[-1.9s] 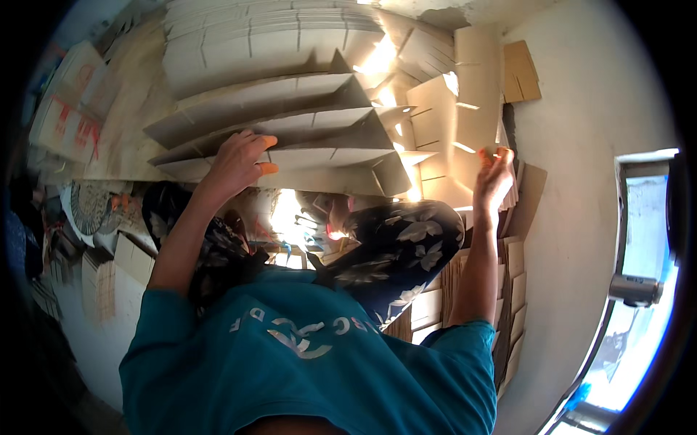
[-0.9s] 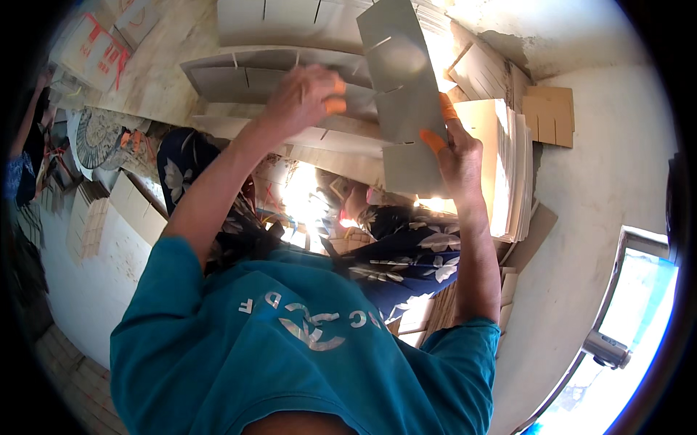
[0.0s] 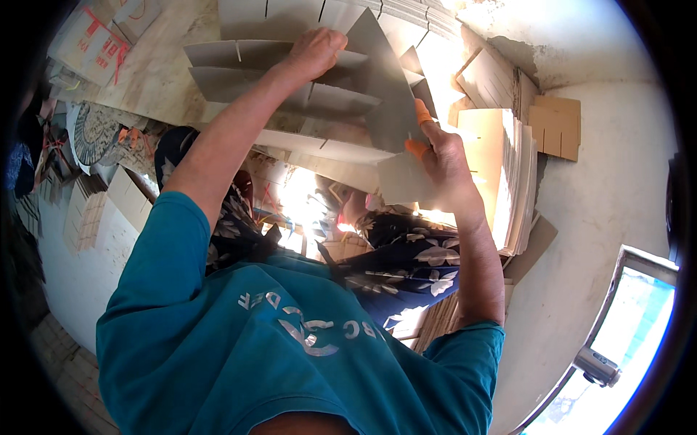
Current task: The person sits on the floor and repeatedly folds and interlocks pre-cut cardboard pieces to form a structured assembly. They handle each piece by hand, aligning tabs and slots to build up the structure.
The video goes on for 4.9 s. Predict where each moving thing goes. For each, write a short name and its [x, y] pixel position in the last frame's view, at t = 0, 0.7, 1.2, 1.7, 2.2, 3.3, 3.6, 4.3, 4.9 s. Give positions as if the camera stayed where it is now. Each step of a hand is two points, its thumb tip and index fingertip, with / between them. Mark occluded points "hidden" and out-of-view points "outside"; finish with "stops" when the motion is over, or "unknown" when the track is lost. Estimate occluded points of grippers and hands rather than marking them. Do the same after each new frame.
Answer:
left hand: [329, 51]/[336, 46] [346, 149]/[348, 141] [349, 143]/[347, 139] [345, 144]/[348, 136] [349, 147]/[346, 139] [334, 49]/[335, 46] [342, 50]/[337, 51] [340, 95]/[349, 92] [341, 96]/[348, 86]
right hand: [416, 149]/[414, 122] [416, 173]/[416, 138] [410, 163]/[412, 124] [418, 165]/[418, 126] [404, 168]/[406, 127] [404, 178]/[416, 140] [403, 183]/[416, 143] [403, 176]/[418, 136] [410, 126]/[426, 108]

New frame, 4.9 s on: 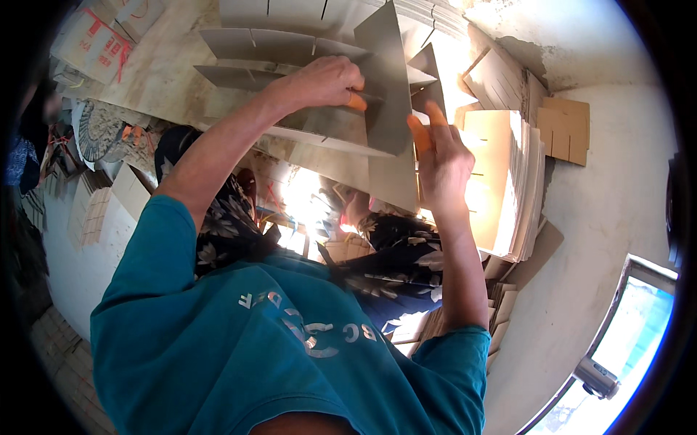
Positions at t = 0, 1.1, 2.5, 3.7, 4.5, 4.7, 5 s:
cardboard divider grid: [318, 100] [314, 98] [343, 102] [307, 88] [295, 81] stops
short slotted cardboard strip: [389, 98] [398, 98] [393, 115] stops
short slotted cardboard strip: hidden hidden [484, 167] [404, 81] [358, 75] stops
left hand: [344, 95]/[352, 86] [345, 95]/[343, 91] [311, 88]/[318, 67] [309, 128]/[310, 113] [315, 127]/[309, 123] [317, 127]/[314, 120] [320, 125]/[308, 124]
right hand: [414, 128]/[431, 109] [419, 112]/[416, 102] [490, 202]/[506, 200] [462, 117]/[471, 89] [395, 94]/[401, 74] [396, 92]/[400, 81] [392, 91]/[399, 91]

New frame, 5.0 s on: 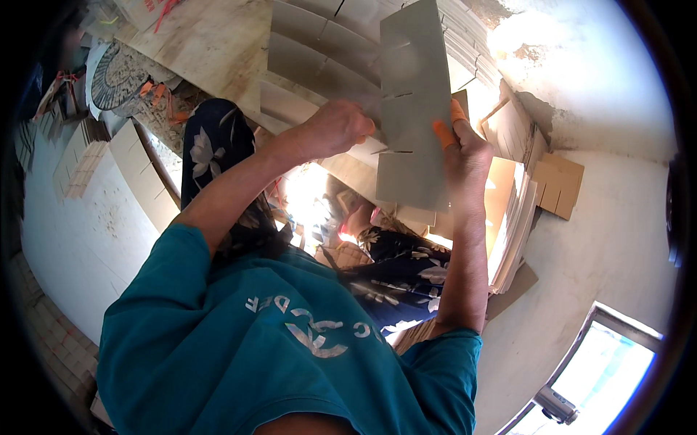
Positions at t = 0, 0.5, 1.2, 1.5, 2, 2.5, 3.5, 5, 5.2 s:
cardboard divider grid: [351, 87] [354, 88] [375, 117] [377, 114] [376, 117] [331, 80] [369, 97] [366, 119] [371, 132]
short slotted cardboard strip: [415, 103] [396, 105] [384, 118] [384, 118] [384, 118] hidden hidden hidden hidden
short slotted cardboard strip: hidden hidden [488, 204] [484, 204] [557, 199] [390, 69] [346, 79] hidden hidden
left hand: [362, 139]/[353, 135] [364, 136]/[367, 132] [368, 163]/[402, 141] [363, 153]/[398, 127] [312, 109]/[331, 81] [309, 108]/[312, 102] [315, 105]/[317, 102] [317, 109]/[363, 73] [324, 90]/[353, 71]
right hand: [440, 129]/[446, 131] [414, 120]/[416, 117] [505, 215]/[515, 213] [480, 245]/[496, 247] [529, 236]/[534, 238] [416, 114]/[435, 83] [360, 96]/[367, 81] [421, 121]/[434, 103] [367, 135]/[382, 115]

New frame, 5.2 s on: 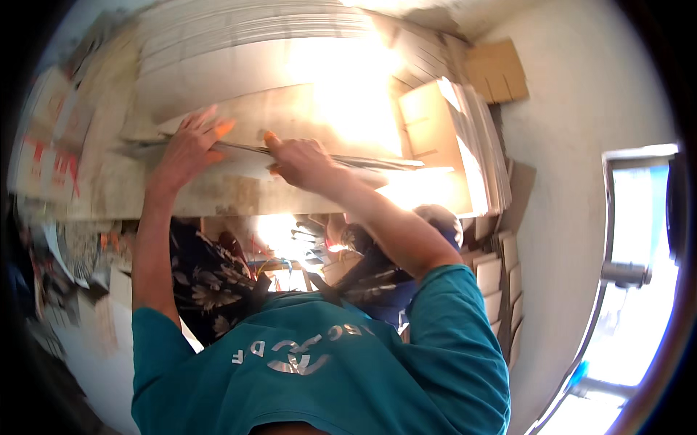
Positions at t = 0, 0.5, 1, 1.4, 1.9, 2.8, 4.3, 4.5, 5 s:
cardboard divider grid: [285, 152] [386, 182] [490, 323] [488, 310] [488, 310] hidden hidden hidden hidden
short slotted cardboard strip: hidden hidden [433, 153] [433, 153] [433, 153] [495, 106] [374, 35] [376, 40] [372, 45]
long slotted cardboard strip: hidden hidden hidden hidden hidden [266, 68] [277, 96] [282, 110] [306, 122]
left hand: [215, 155]/[223, 124] [268, 187]/[276, 157] [303, 200]/[323, 178] [286, 192]/[293, 174] [270, 175]/[269, 162] [281, 100]/[279, 79] [326, 82]/[329, 79] [341, 104]/[337, 92] [297, 52]/[303, 34]
right hand: [274, 163]/[278, 135] [351, 210]/[342, 170] [485, 352]/[503, 340] [486, 244]/[497, 242] [455, 187]/[471, 184] [491, 164]/[496, 162] [385, 97]/[399, 71] [381, 102]/[392, 87] [376, 108]/[385, 98]

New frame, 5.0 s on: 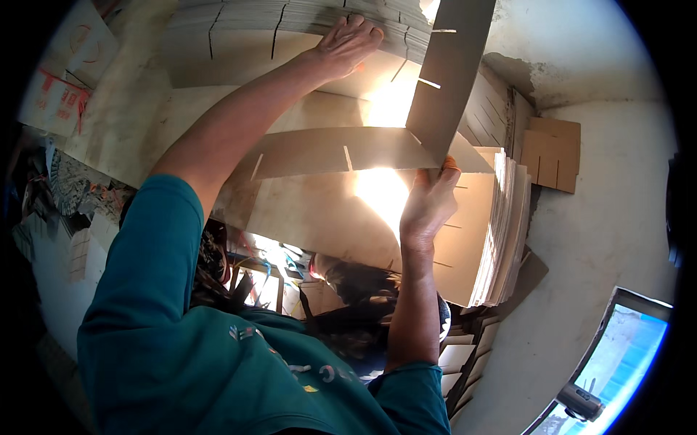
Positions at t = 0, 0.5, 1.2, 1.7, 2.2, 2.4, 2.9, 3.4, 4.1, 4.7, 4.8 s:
short slotted cardboard strip: [446, 85] [444, 83] [441, 95] [431, 109] [433, 109] [434, 110] [437, 121] [444, 130] [404, 180] [407, 211] [407, 211]
long slotted cardboard strip: [338, 152] [337, 156] [338, 167] [325, 182] [337, 179] [336, 182] [339, 189] [343, 198] [309, 229] stops
long slotted cardboard strip: [310, 63] [311, 61] [321, 76] [342, 120] [347, 123] [347, 124] [348, 127] [351, 134] [309, 161] [265, 154] [265, 154]
long slotted cardboard strip: hidden hidden hidden [295, 53] [305, 53] [306, 53] [318, 59] [324, 65] [285, 117] [230, 139] [230, 139]
left hand: [358, 56]/[372, 38] [364, 58]/[372, 52] [388, 90]/[397, 84] [376, 65]/[377, 35] [364, 48]/[370, 42] [366, 46]/[367, 44] [381, 54]/[388, 49] [390, 58]/[400, 55] [349, 109]/[357, 94] [261, 199]/[268, 174] [264, 207]/[270, 182]
right hand: [423, 164]/[438, 156] [424, 165]/[442, 153] [422, 171]/[430, 161] [419, 187]/[425, 176] [418, 193]/[426, 177] [418, 194]/[426, 179] [419, 197]/[428, 183] [420, 207]/[430, 187] [414, 234]/[421, 215] [475, 255]/[488, 253] [479, 255]/[490, 257]

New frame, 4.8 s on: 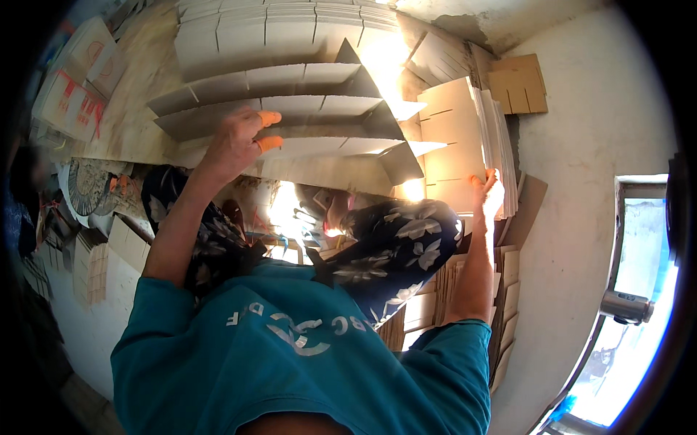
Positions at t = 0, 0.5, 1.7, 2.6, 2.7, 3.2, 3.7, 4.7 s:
long slotted cardboard strip: [307, 149] [287, 151] [280, 146] [273, 152] [274, 152] [274, 144] [278, 145] [281, 150]
short slotted cardboard strip: [450, 139] [398, 84] [344, 86] [339, 94] [340, 94] [333, 97] [327, 105] [331, 112]
short slotted cardboard strip: hidden hidden hidden hidden hidden [441, 144] [441, 144] [487, 74]
left hand: [271, 140]/[274, 117] [287, 152]/[289, 137] [308, 145]/[307, 137] [306, 145]/[306, 141] [308, 146]/[307, 140] [304, 141]/[305, 133] [307, 142]/[309, 133] [265, 151]/[264, 131]
right hand: [471, 173]/[483, 174] [442, 134]/[459, 98] [392, 114]/[391, 80] [384, 124]/[382, 92] [379, 123]/[377, 91] [372, 138]/[365, 88] [356, 159]/[352, 118] [493, 133]/[512, 121]

